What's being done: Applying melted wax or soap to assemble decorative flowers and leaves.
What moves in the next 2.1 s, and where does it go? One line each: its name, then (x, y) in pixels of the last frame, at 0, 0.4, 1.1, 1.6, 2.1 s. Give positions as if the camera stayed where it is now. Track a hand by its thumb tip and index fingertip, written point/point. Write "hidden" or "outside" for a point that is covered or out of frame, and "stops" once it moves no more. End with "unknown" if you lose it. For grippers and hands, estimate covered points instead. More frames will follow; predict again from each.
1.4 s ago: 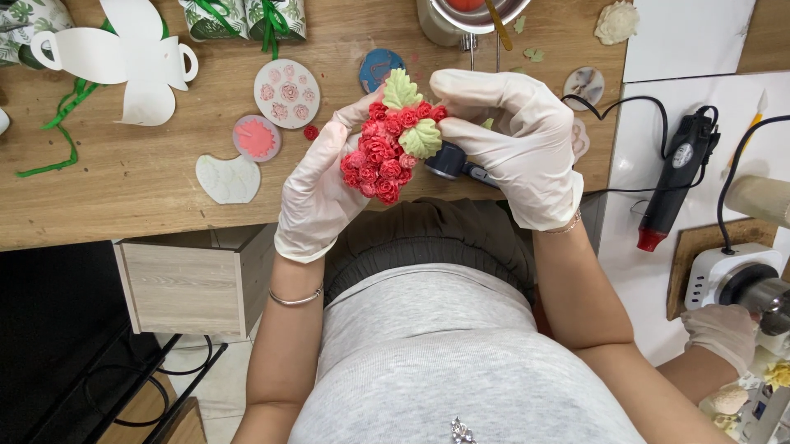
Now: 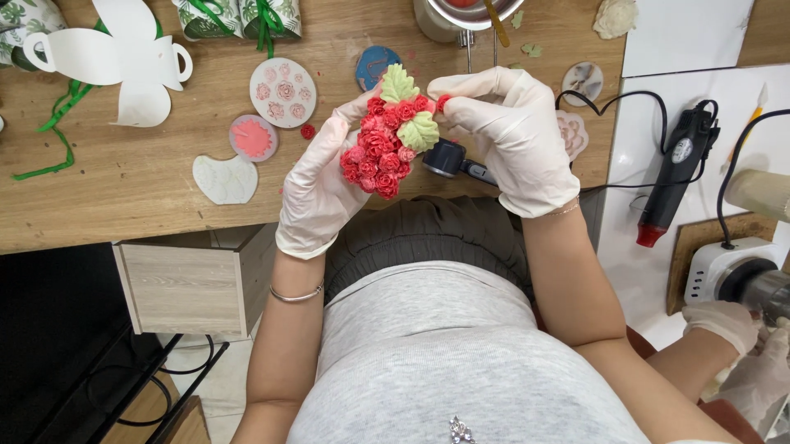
red flower cluster with green leaves: (388, 137) (357, 134) (331, 140) (327, 138) (320, 131)
small red wax flower: (444, 104) (508, 54) (476, 89) (455, 106) (417, 132)
left hand: (332, 118)/(378, 91) (313, 115)/(349, 96) (311, 138)/(312, 124) (301, 140)/(286, 132) (326, 153)/(296, 124)
right hand: (451, 107)/(446, 91) (516, 60)/(503, 37) (481, 94)/(477, 73) (459, 111)/(459, 91) (420, 140)/(427, 113)

